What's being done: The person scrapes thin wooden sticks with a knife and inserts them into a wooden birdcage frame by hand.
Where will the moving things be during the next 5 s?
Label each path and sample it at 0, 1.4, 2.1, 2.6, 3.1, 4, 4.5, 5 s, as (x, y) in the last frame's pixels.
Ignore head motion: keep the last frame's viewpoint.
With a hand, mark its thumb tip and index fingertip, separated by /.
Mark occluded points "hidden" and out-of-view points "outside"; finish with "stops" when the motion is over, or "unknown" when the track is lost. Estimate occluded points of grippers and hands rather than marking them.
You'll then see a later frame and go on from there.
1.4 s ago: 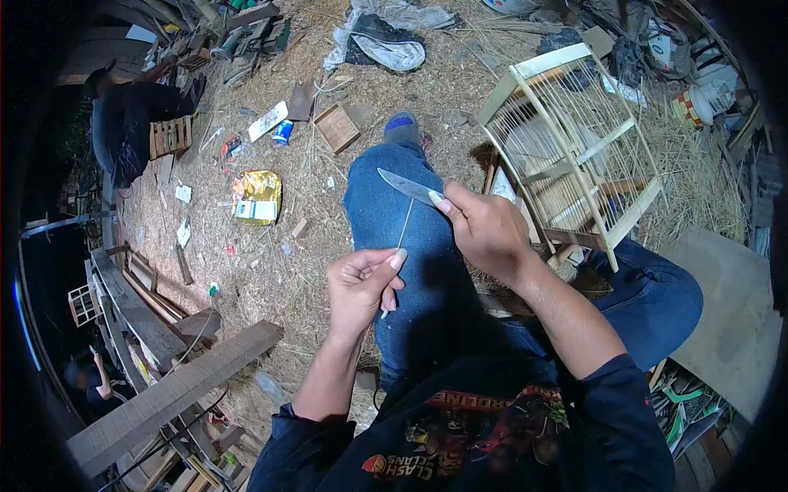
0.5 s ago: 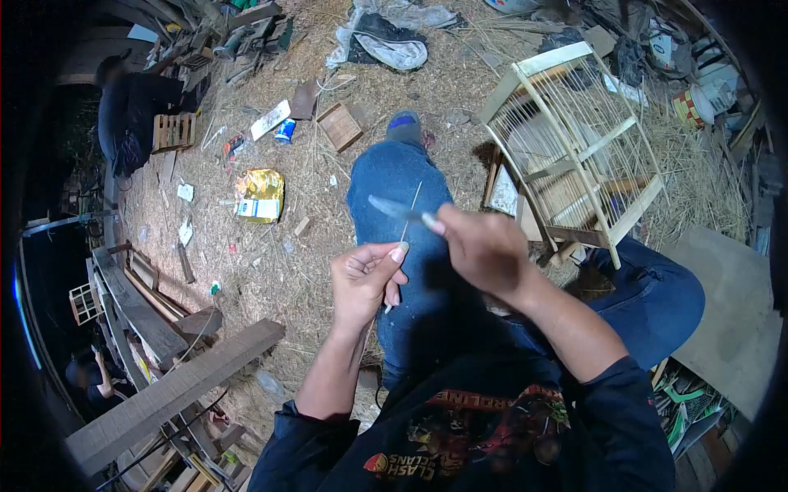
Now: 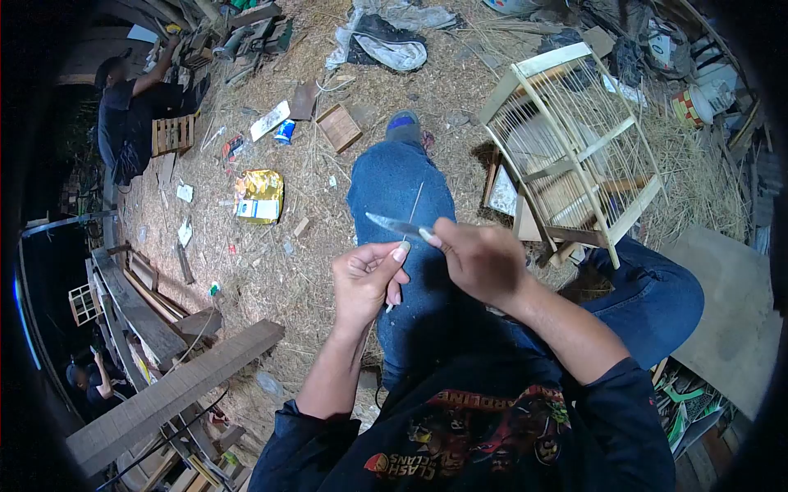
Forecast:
steel knife with dark handle: (412, 230) (424, 205) (424, 205) (422, 217) (430, 186) (446, 187) (426, 210) (427, 211)
right hand: (443, 235)/(449, 237) (450, 211)/(456, 213) (452, 215)/(459, 221) (449, 224)/(458, 231) (455, 196)/(460, 199) (461, 203)/(462, 196) (456, 223)/(442, 209) (456, 228)/(443, 210)

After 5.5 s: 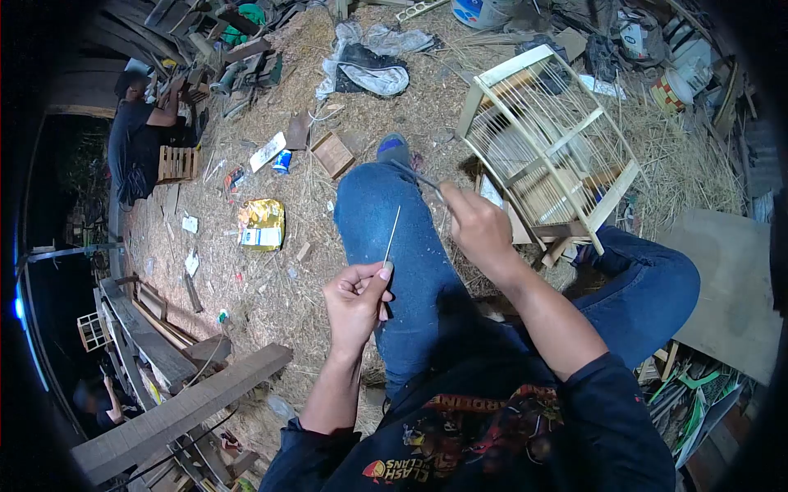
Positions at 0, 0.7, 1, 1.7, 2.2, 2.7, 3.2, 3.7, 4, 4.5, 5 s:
steel knife with dark handle: (428, 183) (452, 205) (418, 215) (393, 248) (393, 246) (393, 240) (394, 236) (409, 217) (396, 241) (405, 220) (399, 238)
thin wooden stick: (383, 272) (407, 279) (392, 285) (382, 291) stops
left hand: (388, 270)/(387, 270) (406, 274)/(409, 267) (396, 260)/(395, 239) (389, 261)/(394, 241) (390, 263)/(399, 243) (391, 263)/(398, 241) (392, 258)/(396, 233) (392, 258)/(394, 231) (395, 258)/(399, 235) stops
right hand: (452, 207)/(443, 188) (425, 207)/(425, 217) (397, 231)/(404, 240) (411, 255)/(407, 233) (410, 252)/(406, 231) (415, 246)/(412, 226) (415, 246)/(410, 228) (427, 227)/(426, 209) (414, 249)/(416, 232) (424, 228)/(425, 215) (417, 244)/(413, 227)

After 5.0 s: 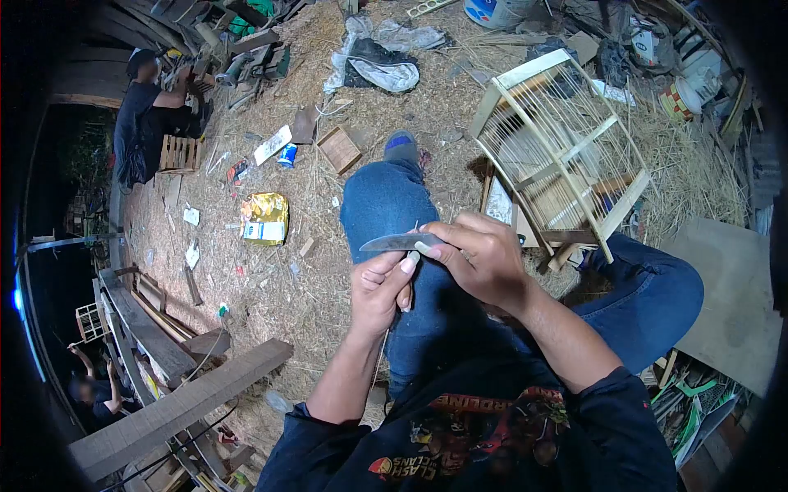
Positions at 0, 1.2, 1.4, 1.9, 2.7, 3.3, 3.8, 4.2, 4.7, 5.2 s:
steel knife with dark handle: (415, 241) (415, 241) (416, 233) (414, 241) (412, 239) (409, 239) (411, 232) (403, 242) (420, 221) (411, 248)
thin wooden stick: (399, 293) (397, 301) (394, 308) (392, 310) (388, 310) (384, 309) (380, 308) (382, 309) (386, 308) (389, 308)
left hand: (409, 260)/(415, 240) (408, 261)/(415, 235) (406, 262)/(415, 237) (404, 259)/(415, 234) (400, 259)/(412, 230) (396, 256)/(411, 229) (391, 259)/(406, 229) (392, 259)/(406, 229) (399, 262)/(408, 230) (402, 265)/(407, 236)
right hand: (434, 248)/(429, 231) (432, 249)/(424, 231) (434, 241)/(428, 225) (431, 250)/(426, 231) (431, 247)/(428, 228) (429, 245)/(423, 225) (429, 239)/(429, 221) (421, 249)/(415, 231) (433, 232)/(432, 213) (428, 261)/(426, 240)

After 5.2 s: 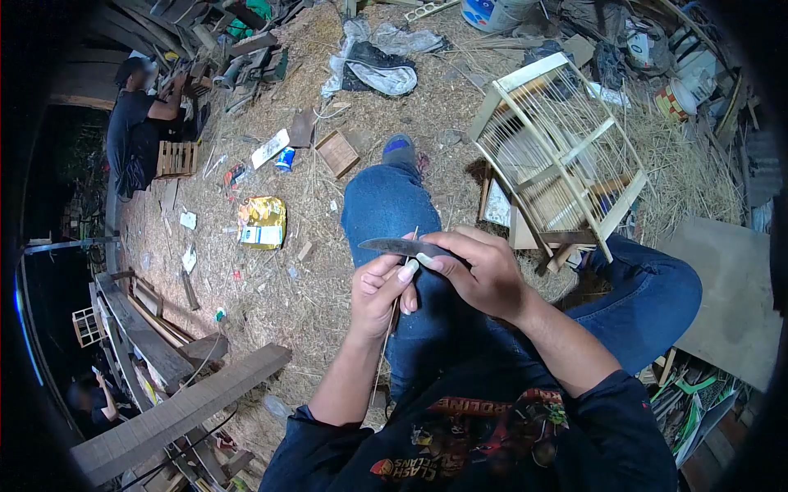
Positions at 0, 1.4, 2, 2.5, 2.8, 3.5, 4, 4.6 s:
steel knife with dark handle: (417, 248) (472, 179) (510, 208) (495, 185) (496, 187) (530, 210) stops
thin wooden stick: (394, 310) (425, 288) (487, 240) (489, 236) (501, 227) (595, 180) (627, 184) (554, 205)
left hand: (407, 266)/(410, 238) (432, 271)/(437, 259) (489, 209)/(491, 200) (489, 211)/(490, 203) (502, 208)/(502, 200) (593, 143)/(587, 143) (625, 156)/(617, 147) (574, 173)/(564, 146)
right hand: (434, 262)/(431, 241) (453, 185)/(450, 208) (519, 236)/(515, 215) (497, 203)/(503, 190) (498, 204)/(505, 191) (606, 193)/(602, 192) (634, 197)/(628, 200) (561, 228)/(550, 226)

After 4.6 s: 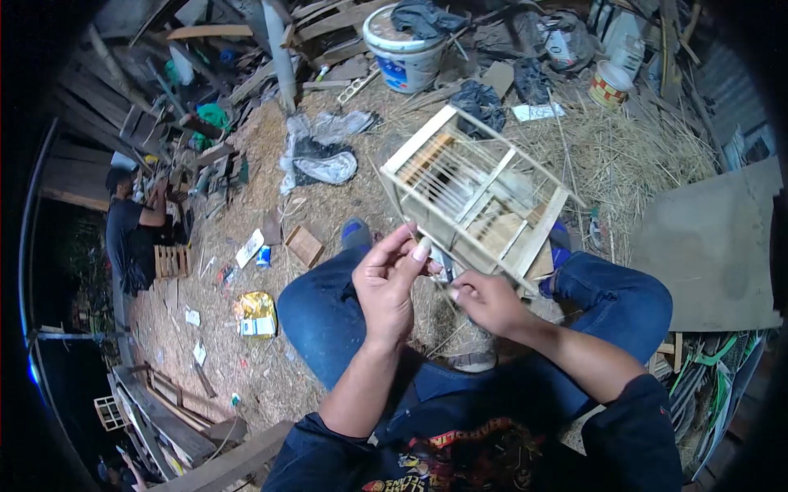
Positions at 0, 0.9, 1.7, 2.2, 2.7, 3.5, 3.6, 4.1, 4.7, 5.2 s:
steel knife with dark handle: (445, 262) (433, 260) (426, 259) (363, 286) (331, 306) (328, 299) (327, 301) (327, 301) (329, 310) (325, 309)
thin wooden stick: (433, 273) (310, 331) (324, 341) stops
left hand: (420, 249)/(412, 225) (311, 336)/(306, 322) (324, 337)/(324, 332) (324, 335)/(324, 336) (320, 340)/(323, 340) (320, 336)/(323, 339) stops
right hand: (459, 286)/(455, 285) (434, 279)/(441, 255) (431, 279)/(440, 266) (377, 297)/(371, 281) (356, 316)/(336, 300) (347, 309)/(330, 293) (347, 311)/(329, 295) (349, 312)/(329, 298) stops

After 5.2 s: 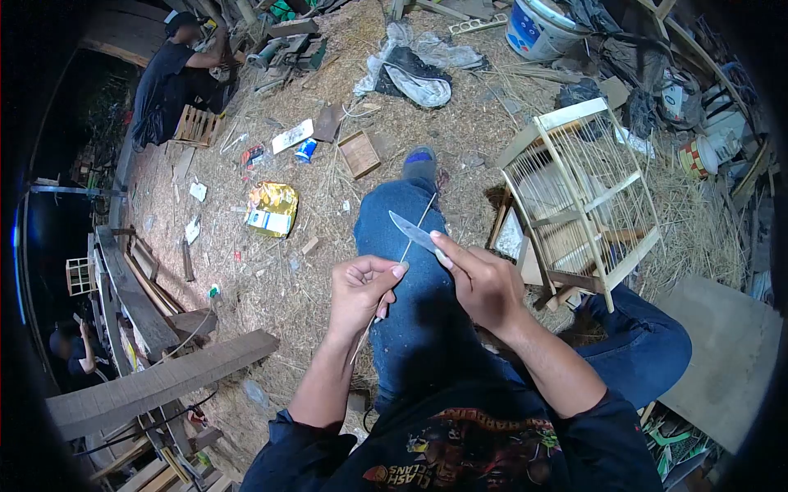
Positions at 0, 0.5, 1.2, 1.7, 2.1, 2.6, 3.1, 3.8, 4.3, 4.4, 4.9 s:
steel knife with dark handle: (427, 241) (427, 240) (425, 246) (418, 259) (417, 256) (418, 253) (411, 261) (415, 254) (413, 261) (421, 246) (413, 258)
right hand: (450, 263)/(435, 235) (453, 261)/(437, 232) (452, 270)/(434, 241) (448, 279)/(430, 252) (445, 280)/(426, 253) (444, 276)/(426, 246) (439, 284)/(421, 256) (444, 276)/(424, 251) (444, 279)/(424, 254) (445, 270)/(427, 245) (443, 279)/(425, 253)

